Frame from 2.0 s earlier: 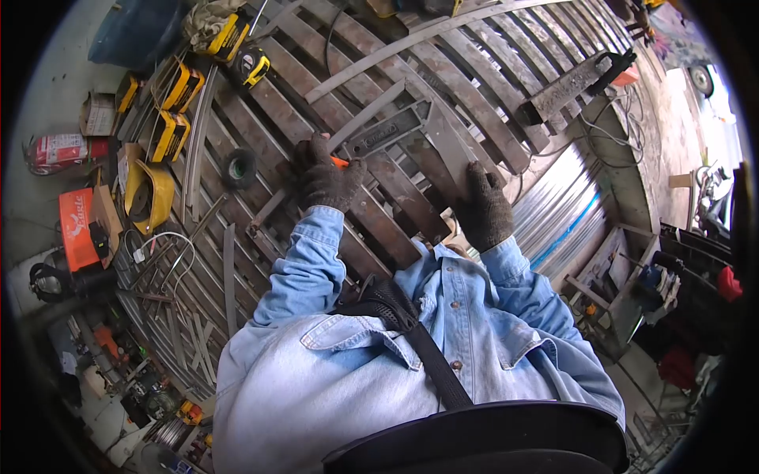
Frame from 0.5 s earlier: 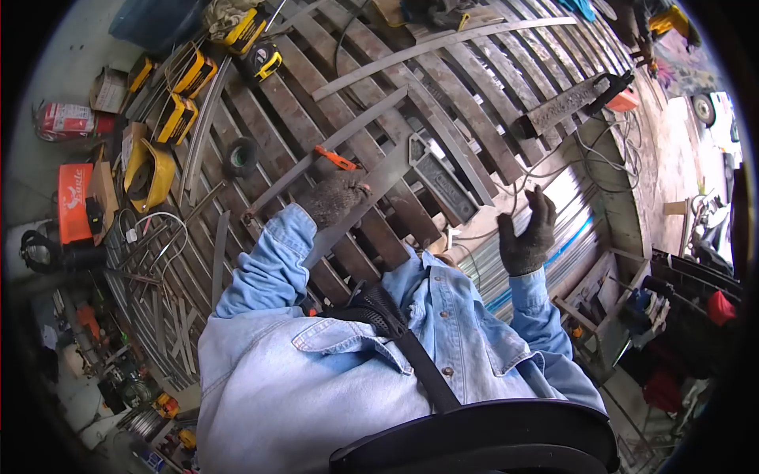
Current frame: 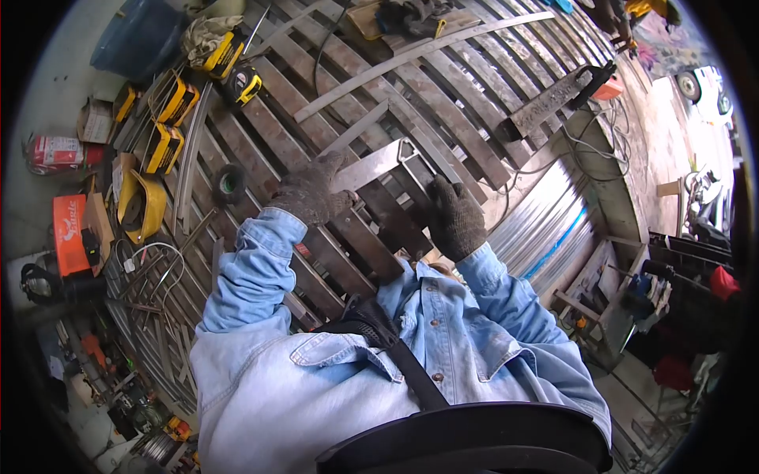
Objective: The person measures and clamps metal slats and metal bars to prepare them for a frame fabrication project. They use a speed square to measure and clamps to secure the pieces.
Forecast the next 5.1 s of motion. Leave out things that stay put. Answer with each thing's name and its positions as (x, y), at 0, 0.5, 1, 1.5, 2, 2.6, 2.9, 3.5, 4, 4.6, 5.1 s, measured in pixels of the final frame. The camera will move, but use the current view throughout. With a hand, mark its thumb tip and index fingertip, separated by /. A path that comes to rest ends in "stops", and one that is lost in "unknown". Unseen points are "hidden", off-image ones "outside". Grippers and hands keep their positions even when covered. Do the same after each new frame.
steel try square with black handle: (382, 162) (356, 112) (294, 110) (148, 201) (151, 311) outside hidden hidden hidden hidden hidden
left hand: (350, 193)/(340, 164) (338, 181)/(328, 152) (337, 177)/(321, 145) (259, 138)/(245, 127) (252, 155)/(232, 150) (379, 390)/(377, 390) (415, 402)/(420, 403) (343, 425)/(346, 424) (344, 428)/(352, 427) (286, 447)/(290, 446) (253, 445)/(259, 444)
right hand: (426, 211)/(434, 182) (423, 178)/(425, 156) (419, 179)/(429, 160) (400, 193)/(394, 165) (404, 251)/(395, 238) unknown

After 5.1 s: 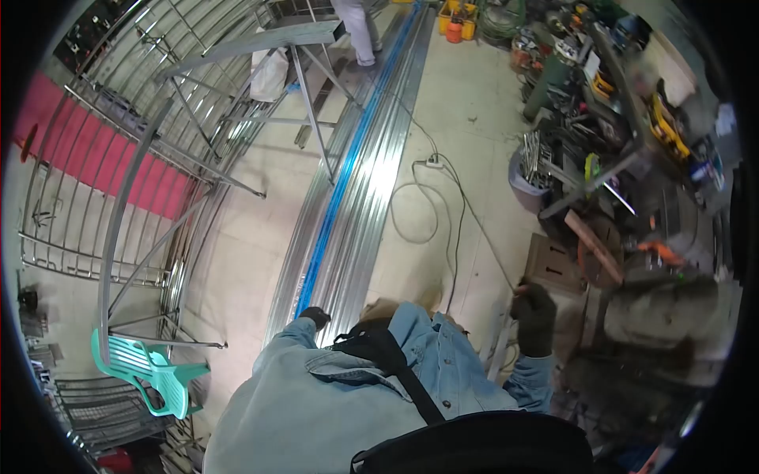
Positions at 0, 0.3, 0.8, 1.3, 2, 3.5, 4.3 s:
left hand: (333, 318)/(327, 317) (374, 264)/(377, 265) (424, 106)/(417, 110) (432, 101)/(426, 108) (434, 29)/(426, 35) (444, 12)/(442, 13) (480, 18)/(480, 24)
right hand: (520, 299)/(520, 295) (522, 172)/(518, 161) (527, 72)/(525, 67) (515, 18)/(512, 15) outside (504, 19)/(506, 21) (496, 7)/(495, 9)

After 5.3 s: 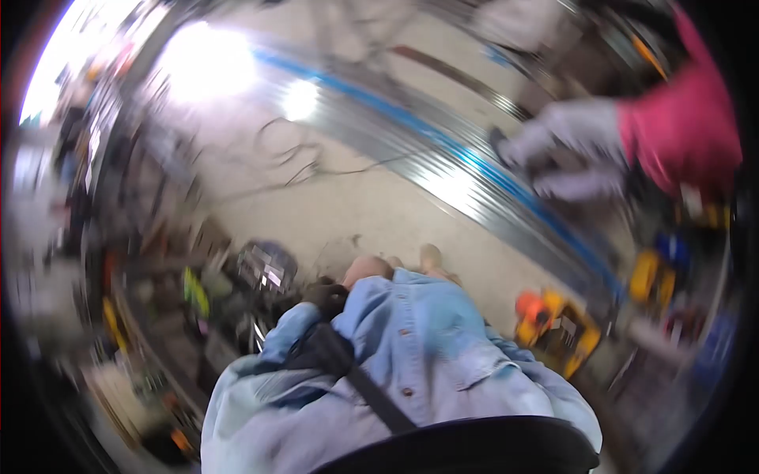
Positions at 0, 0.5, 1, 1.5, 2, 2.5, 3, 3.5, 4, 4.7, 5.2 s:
left hand: (345, 295)/(345, 290) (309, 258)/(310, 255) (245, 228)/(247, 235) (181, 150)/(186, 156) (121, 129)/(122, 130) (110, 83)/(110, 83) (106, 84)/(105, 85) (110, 85)/(107, 89) (106, 90)/(104, 92) (109, 103)/(103, 109) (107, 102)/(102, 107)
right hand: (474, 321)/(474, 318) (399, 168)/(399, 169) (319, 130)/(329, 127) (207, 55)/(208, 55) (201, 58)/(204, 57) (191, 51)/(196, 50) (147, 53)/(148, 54) (141, 59)/(143, 60) (135, 61)/(135, 63) (117, 76)/(117, 78) (139, 63)/(141, 63)

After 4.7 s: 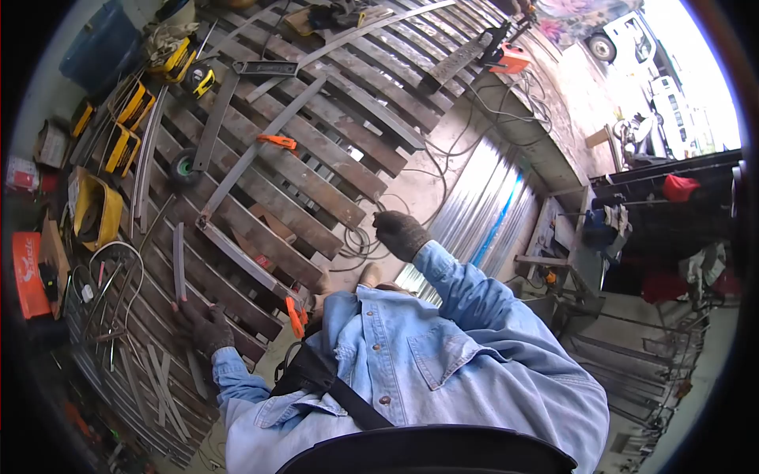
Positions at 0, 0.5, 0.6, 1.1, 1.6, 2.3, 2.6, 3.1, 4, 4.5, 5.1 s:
long grey metal bar: (180, 299) (180, 299) (180, 299) (180, 299) (180, 299) (180, 299) (180, 299) (185, 309) (141, 241) (400, 226) (362, 226)
left hand: (210, 308)/(179, 297) (207, 305)/(176, 301) (207, 309)/(177, 303) (211, 309)/(190, 296) (216, 300)/(203, 288) (224, 287)/(213, 274) (243, 262)/(229, 247) (201, 293)/(181, 282) (171, 318)/(160, 311) (371, 267)/(370, 241) (341, 299)/(332, 273)
right hand: (379, 234)/(377, 225) (412, 288)/(412, 281) (424, 297)/(425, 292) (392, 289)/(391, 284) (416, 309)/(415, 307) (410, 303)/(410, 299) (413, 302)/(413, 299) (420, 267)/(418, 264) (387, 244)/(382, 234) (405, 214)/(399, 213) (376, 208)/(368, 217)

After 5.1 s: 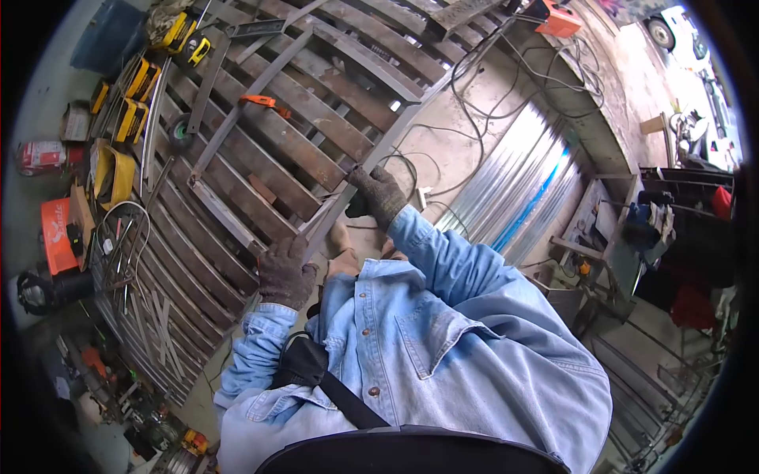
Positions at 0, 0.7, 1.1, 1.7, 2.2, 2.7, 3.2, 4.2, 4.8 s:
left hand: (311, 265)/(302, 236) (314, 250)/(301, 230) (300, 245)/(306, 240) (288, 248)/(300, 238) (284, 247)/(296, 238) stops
right hand: (355, 169)/(351, 178) (357, 158)/(357, 173) (354, 166)/(359, 180) (353, 166)/(359, 180) (370, 145)/(371, 153) (411, 106)/(412, 110) (413, 108)/(417, 106) (413, 95)/(412, 101) (381, 94)/(402, 85)

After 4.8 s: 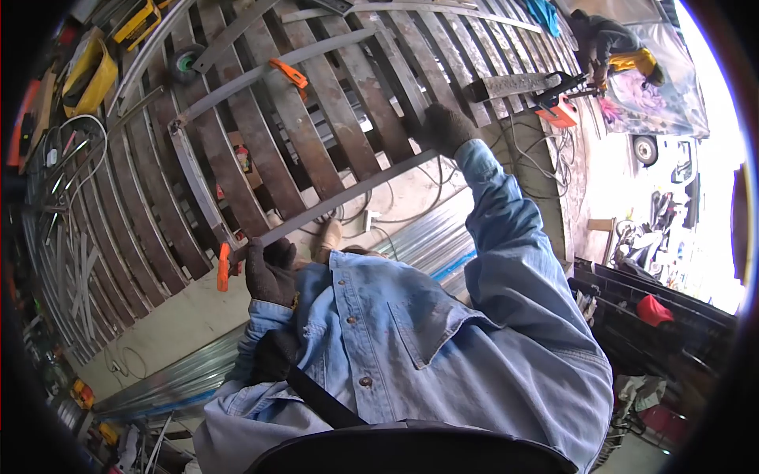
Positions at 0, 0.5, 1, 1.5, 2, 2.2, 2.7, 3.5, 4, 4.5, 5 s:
steel try square with black handle: (245, 21) (245, 21) (245, 21) (245, 21) (245, 21) (245, 21) (245, 21) (245, 21) (245, 21) outside (325, 1)
long grey metal bar: (346, 196) (342, 196) (332, 201) (330, 205) (329, 204) (334, 202) (342, 206) (72, 231) (142, 145) (149, 132) (159, 115)
right hand: (411, 128)/(430, 128) (411, 132)/(426, 121) (410, 133)/(423, 119) (408, 129)/(425, 118) (397, 113)/(419, 80) (401, 111)/(416, 79) (403, 106)/(409, 86) (408, 103)/(416, 80) (404, 100)/(421, 85) (423, 132)/(442, 114) (424, 140)/(443, 117)

